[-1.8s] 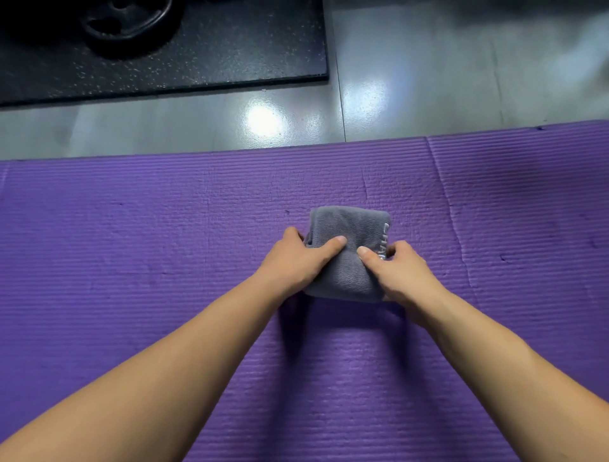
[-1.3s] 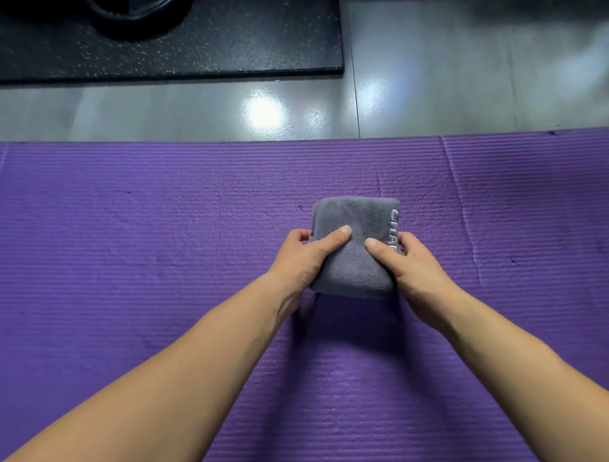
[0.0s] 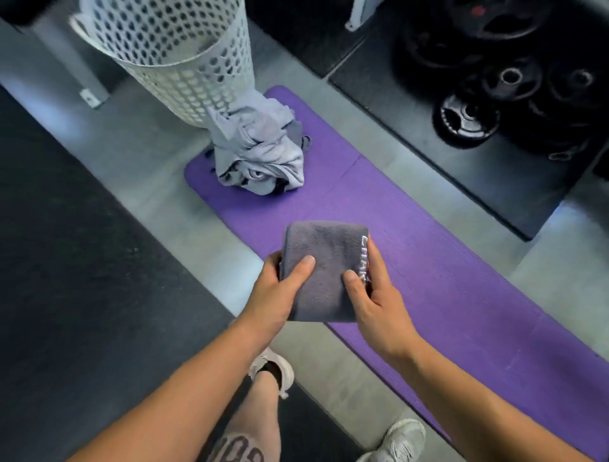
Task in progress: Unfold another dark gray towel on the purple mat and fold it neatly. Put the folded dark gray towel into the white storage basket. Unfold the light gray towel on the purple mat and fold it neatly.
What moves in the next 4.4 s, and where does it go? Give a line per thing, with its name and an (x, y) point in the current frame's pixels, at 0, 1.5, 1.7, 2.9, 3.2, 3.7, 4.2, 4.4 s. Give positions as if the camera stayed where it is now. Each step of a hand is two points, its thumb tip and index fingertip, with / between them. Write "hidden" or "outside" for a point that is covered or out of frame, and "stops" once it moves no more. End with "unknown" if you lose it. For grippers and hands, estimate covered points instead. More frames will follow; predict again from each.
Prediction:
folded dark gray towel: (325, 271) (179, 16) (202, 44) (228, 72) stops
left hand: (313, 258)/(303, 253) (173, 7)/(176, 16) (198, 37)/(200, 43) (220, 75)/(231, 58) (215, 72)/(227, 55) (197, 20)/(203, 28) (195, 13)/(208, 20) (214, 63)/(223, 65)
right hand: (345, 271)/(363, 231) (188, 21)/(206, 14) (209, 51)/(225, 48) (223, 80)/(246, 74) (223, 84)/(244, 74) (207, 47)/(219, 49) (201, 55)/(212, 50) (216, 94)/(227, 94)

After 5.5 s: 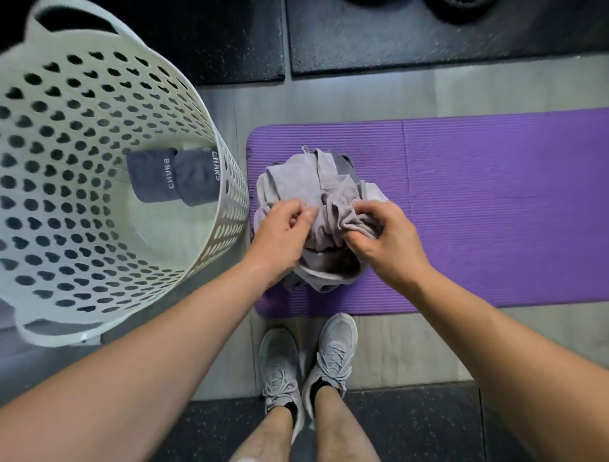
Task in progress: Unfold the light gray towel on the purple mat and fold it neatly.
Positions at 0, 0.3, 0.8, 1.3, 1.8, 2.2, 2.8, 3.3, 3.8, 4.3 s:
light gray towel with logo: (338, 227) (405, 220) outside outside outside (595, 213) (607, 213) (535, 214) (536, 223) (538, 213)
left hand: (312, 208)/(301, 229) (375, 179)/(362, 214) outside outside outside/(596, 197) (581, 199)/(573, 220) outside (488, 168)/(486, 176) (565, 190)/(555, 192) (605, 209)/(608, 212)
right hand: (346, 233)/(349, 211) (425, 229)/(437, 198) outside outside outside outside outside (580, 161)/(578, 160) outside/(608, 202) outside/(605, 193)

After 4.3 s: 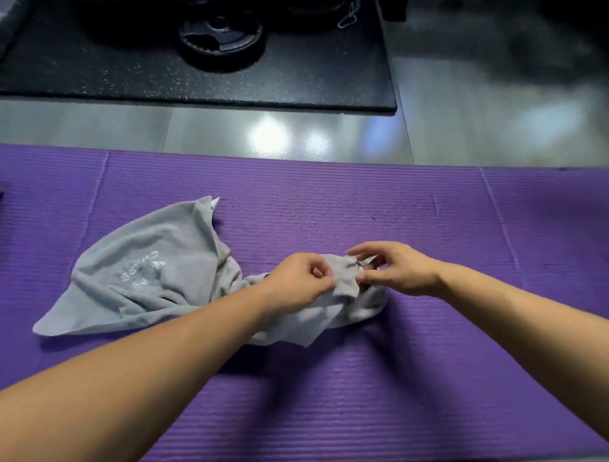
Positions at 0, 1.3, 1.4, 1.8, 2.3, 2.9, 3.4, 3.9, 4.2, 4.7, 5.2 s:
light gray towel with logo: (224, 281) (279, 299) (283, 298) (283, 303) (289, 292) (279, 289) (319, 289) (369, 286) (425, 277) (445, 288) (422, 284)
left hand: (332, 282)/(331, 287) (395, 268)/(400, 269) (390, 271)/(381, 272) (405, 274)/(389, 263) (351, 271)/(332, 269) (325, 249)/(314, 246) (372, 190)/(368, 185) (441, 156)/(438, 164) (513, 157)/(503, 160) (481, 205)/(457, 204) (421, 218)/(406, 225)
right hand: (356, 280)/(347, 260) (435, 231)/(431, 280) (443, 247)/(447, 290) (397, 262)/(406, 263) (430, 268)/(434, 279) (389, 251)/(382, 270) (477, 280)/(466, 299) (509, 295)/(499, 302) (566, 299)/(570, 325) (579, 294)/(582, 291) (463, 222)/(453, 200)

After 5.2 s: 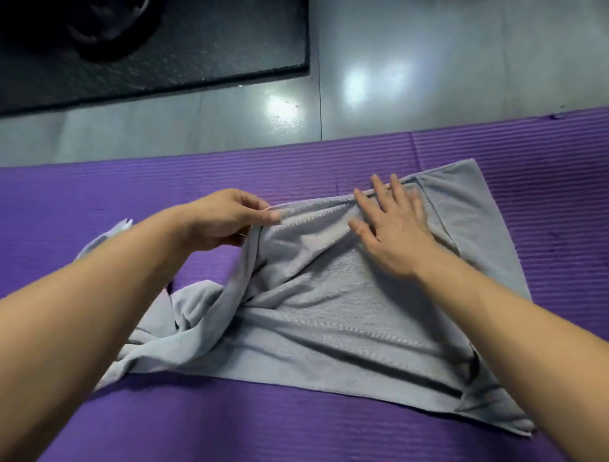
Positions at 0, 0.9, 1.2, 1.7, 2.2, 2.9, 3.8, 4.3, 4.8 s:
light gray towel with logo: (285, 305) (221, 296) (157, 321) (118, 313) (57, 311) (45, 316) (61, 320) (54, 319) (71, 311)
left hand: (281, 221)/(272, 229) (108, 233)/(118, 238) (114, 243)/(128, 247) outside/(4, 263) outside (22, 303)/(33, 300) outside outside outside
right hand: (352, 219)/(356, 186) (287, 207)/(309, 179) (114, 250)/(119, 250) (143, 228)/(144, 216) (40, 202)/(40, 202) outside outside outside/(6, 192) (83, 198)/(89, 195)

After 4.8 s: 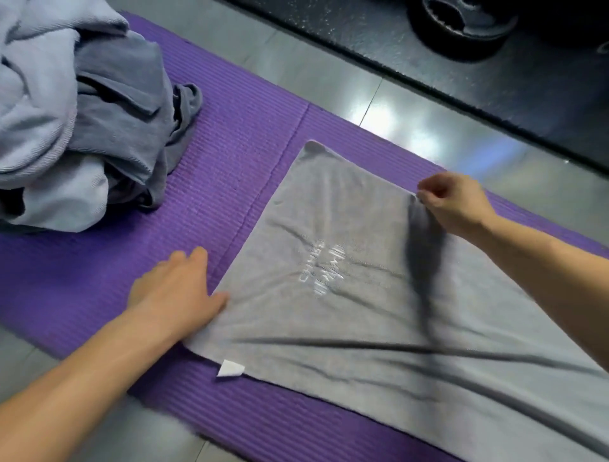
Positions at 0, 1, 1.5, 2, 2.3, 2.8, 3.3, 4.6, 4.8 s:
light gray towel with logo: (462, 338) (510, 368) (524, 368) (547, 381) (551, 376) (595, 390) (604, 406) (500, 359) (454, 351)
left hand: (229, 295)/(200, 276) (489, 256)/(502, 238) (558, 261)/(551, 252) outside/(604, 289) outside outside outside (271, 289)/(249, 271) (250, 308)/(226, 299)
right hand: (420, 195)/(416, 191) outside outside outside outside outside outside (376, 224)/(375, 206) (327, 175)/(328, 160)

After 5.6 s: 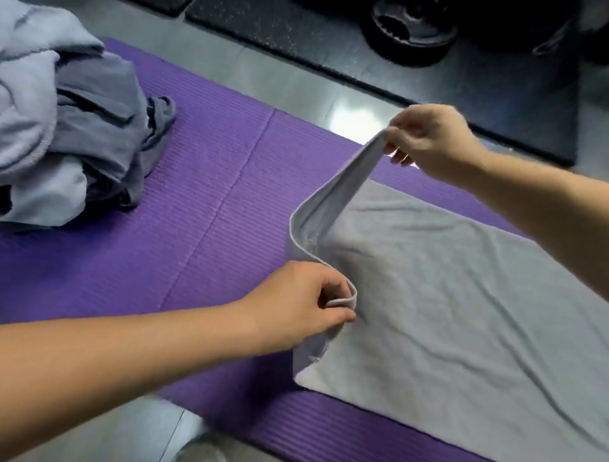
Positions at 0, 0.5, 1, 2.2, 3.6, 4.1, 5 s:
light gray towel with logo: (466, 329) outside outside (578, 382) (604, 369) (607, 387) outside
left hand: (351, 313)/(341, 316) outside outside (513, 245)/(506, 233) (482, 347)/(470, 359) (488, 367)/(469, 374) (472, 424)/(475, 421)
right hand: (390, 133)/(388, 141) outside outside outside outside outside (494, 223)/(505, 231)

